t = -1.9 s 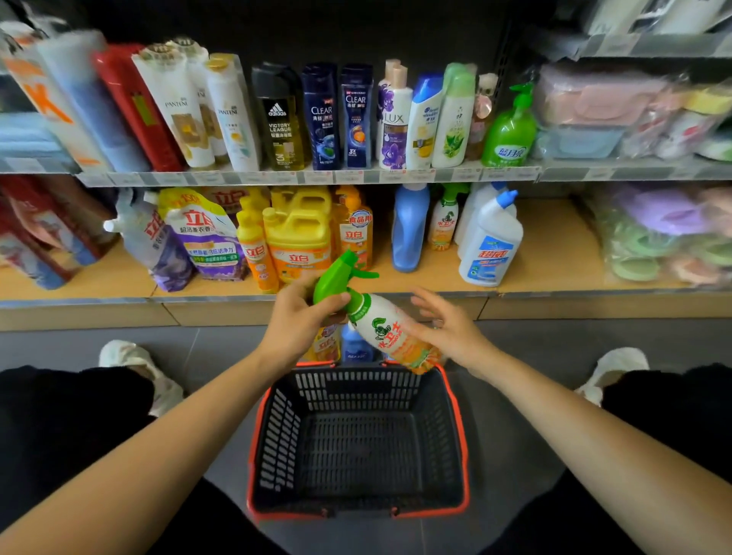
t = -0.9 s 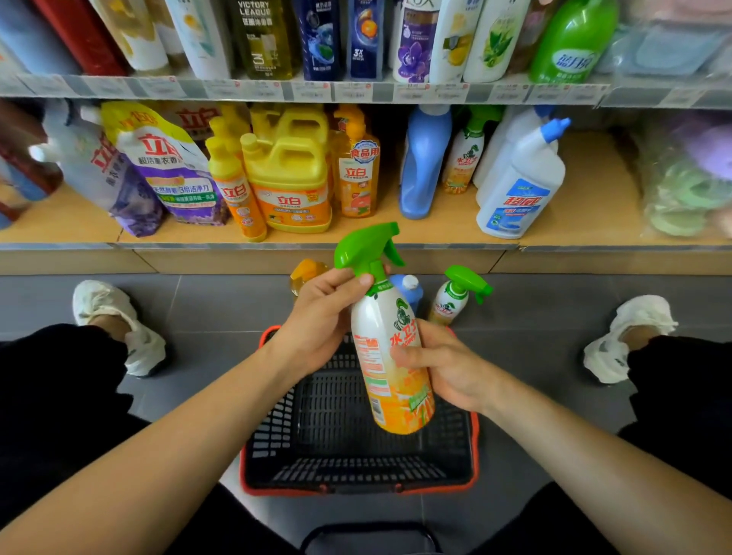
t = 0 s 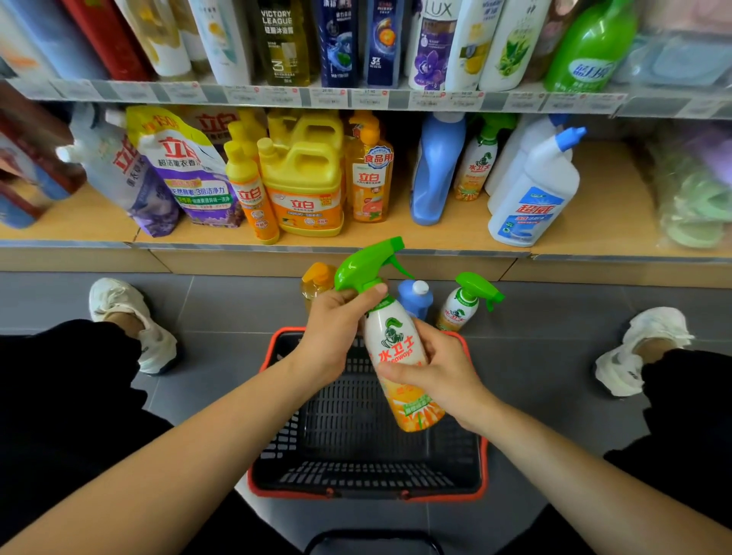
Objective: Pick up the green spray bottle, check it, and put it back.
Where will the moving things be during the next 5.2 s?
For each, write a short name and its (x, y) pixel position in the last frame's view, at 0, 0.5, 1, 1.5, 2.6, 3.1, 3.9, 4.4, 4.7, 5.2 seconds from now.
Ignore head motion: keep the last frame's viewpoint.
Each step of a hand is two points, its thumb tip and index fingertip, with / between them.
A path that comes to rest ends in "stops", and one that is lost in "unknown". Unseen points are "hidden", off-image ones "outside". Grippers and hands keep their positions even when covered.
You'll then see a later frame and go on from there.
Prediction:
white and orange spray bottle with green trigger: (395, 346) (404, 360) (411, 342) (475, 299) (442, 332) stops
white and orange spray bottle with green trigger: (478, 160) (478, 160) (478, 160) (478, 160) (478, 160) (478, 160) (480, 152) (476, 156) (472, 181) (479, 215)
left hand: (385, 290)/(392, 288) (368, 295)/(384, 305) (368, 293)/(374, 286) (377, 316)/(381, 304) (386, 356)/(379, 358) (391, 342)/(387, 339) (416, 285)/(408, 276) (416, 286)/(408, 277) (417, 284)/(407, 278) (437, 263)/(431, 241)
right hand: (377, 367)/(384, 329) (410, 401)/(398, 327) (414, 384)/(416, 306) (462, 328)/(481, 276) (442, 352)/(452, 333) (474, 339)/(486, 331) (466, 162)/(492, 142) (465, 164)/(491, 149) (461, 189)/(486, 174) (480, 220)/(501, 195)

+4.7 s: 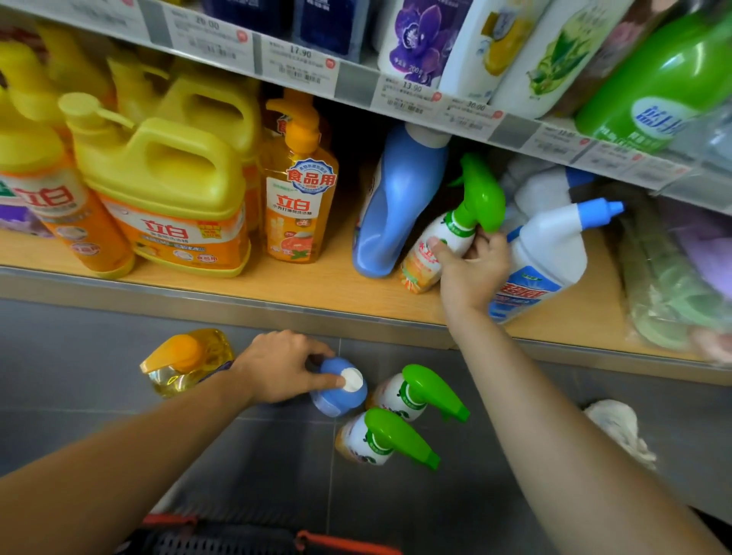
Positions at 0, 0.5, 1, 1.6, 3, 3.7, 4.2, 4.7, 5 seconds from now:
white and orange spray bottle with green trigger: (446, 238) (483, 341) outside outside outside outside outside outside outside
left hand: (347, 380)/(335, 355) (384, 388)/(378, 333) outside/(336, 506) outside outside outside outside (221, 528)/(240, 452) (246, 541)/(264, 470)
right hand: (428, 243)/(466, 230) (465, 328)/(503, 291) (427, 512)/(408, 454) (433, 481)/(372, 453) outside/(343, 499) outside/(341, 478) outside/(328, 506) outside/(321, 534) outside/(350, 492)

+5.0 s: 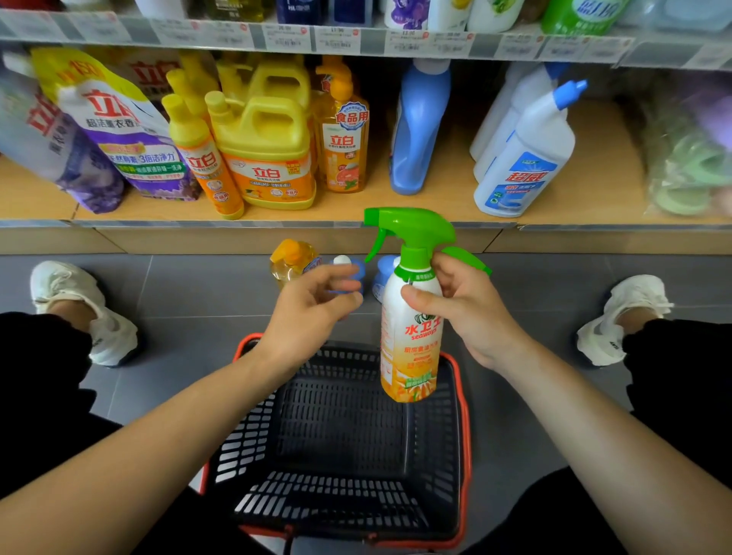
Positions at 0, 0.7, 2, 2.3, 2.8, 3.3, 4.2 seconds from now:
white and orange spray bottle with green trigger: (412, 318) (397, 265) (418, 308) (419, 306) (426, 296) (451, 263) (366, 299)
left hand: (356, 297)/(358, 270) (384, 291)/(391, 288) (379, 303)/(408, 271) (377, 296)/(397, 277) (396, 314)/(398, 254) (388, 309)/(399, 267) (372, 283)/(369, 256)
right hand: (406, 291)/(404, 269) (422, 277)/(430, 231) (399, 319)/(410, 240) (402, 308)/(416, 226) (433, 263)/(452, 208) (504, 233)/(496, 246) (429, 324)/(430, 284)

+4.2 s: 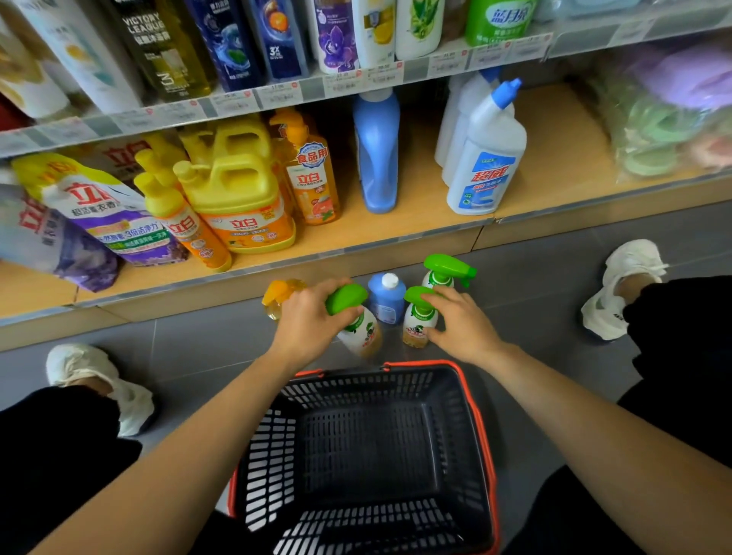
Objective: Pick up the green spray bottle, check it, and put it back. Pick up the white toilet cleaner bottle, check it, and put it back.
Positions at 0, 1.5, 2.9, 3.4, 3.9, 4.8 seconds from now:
white and orange spray bottle with green trigger: (357, 324) (387, 332) stops
white toilet cleaner bottle with blue cap: (487, 157) (486, 163) (375, 363) (388, 358) (394, 369) (369, 322)
left hand: (358, 308)/(351, 282) (427, 294)/(408, 280) (368, 399)/(359, 333) (386, 398)/(373, 330) (390, 401)/(392, 340) (356, 312)/(367, 298)
right hand: (426, 334)/(419, 295) (486, 115)/(501, 112) (417, 269)/(412, 260) (421, 240)/(434, 265) (432, 238)/(436, 257) (397, 333)/(385, 270)

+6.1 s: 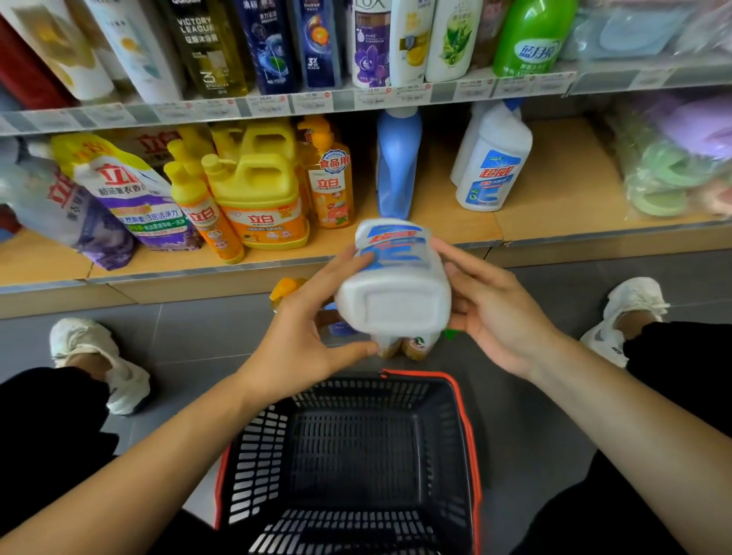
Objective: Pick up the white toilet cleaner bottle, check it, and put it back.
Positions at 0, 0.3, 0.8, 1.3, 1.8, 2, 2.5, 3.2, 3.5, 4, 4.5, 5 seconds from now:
white toilet cleaner bottle with blue cap: (395, 280) (394, 268) (390, 286) (375, 286) (379, 291) (381, 293) (353, 285) (346, 268) (407, 283) (570, 286) (522, 317) (490, 321)
left hand: (379, 347)/(369, 260) (374, 310)/(361, 246) (383, 310)/(368, 236) (379, 318)/(362, 247) (387, 328)/(374, 251) (387, 327)/(372, 252) (346, 277)/(325, 235) (285, 272)/(279, 224) (327, 310)/(333, 279) (400, 330)/(406, 307) (454, 323)/(438, 302) (449, 316)/(434, 298)
right hand: (441, 271)/(431, 238) (409, 300)/(409, 262) (415, 288)/(414, 253) (404, 313)/(391, 256) (399, 307)/(389, 266) (402, 302)/(410, 275) (413, 329)/(414, 284) (421, 336)/(413, 287) (454, 307)/(463, 269) (538, 241)/(548, 222) (502, 306)/(515, 293) (478, 321)/(484, 308)

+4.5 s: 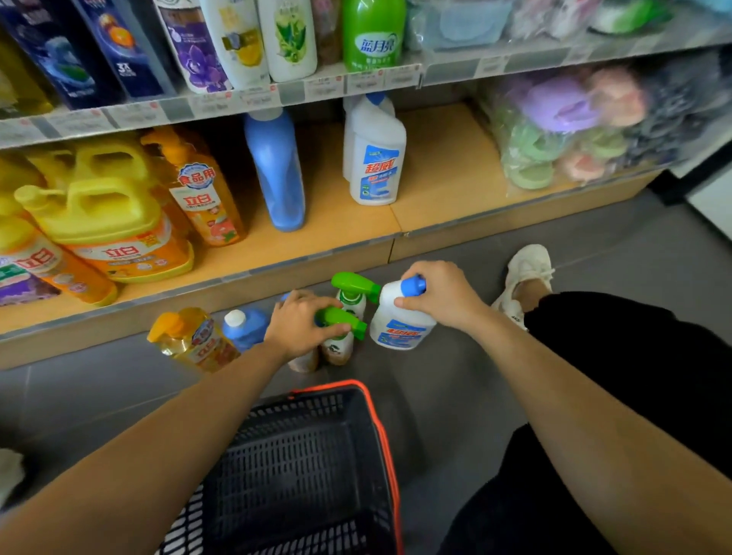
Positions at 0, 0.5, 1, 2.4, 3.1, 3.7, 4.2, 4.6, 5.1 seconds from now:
white toilet cleaner bottle with blue cap: (403, 317) (381, 322) (382, 316) stops
white toilet cleaner bottle with blue cap: (376, 155) (376, 155) (376, 155) (348, 194) (258, 395) (263, 387) (258, 408) (269, 394) (264, 398)
left hand: (352, 329)/(340, 307) (349, 322)/(335, 304) (350, 299)/(353, 270) (277, 232)/(281, 218) (119, 303)/(180, 281) (206, 322)/(193, 314) (203, 323)/(178, 339) (202, 319)/(193, 318) (161, 303)/(197, 313)
right hand: (394, 304)/(405, 288) (379, 320)/(384, 305) (386, 193)/(409, 167) (356, 220)/(357, 170) (277, 374)/(261, 346) (278, 384)/(260, 342) (289, 392)/(265, 353) (278, 385)/(261, 343) (282, 382)/(270, 343)

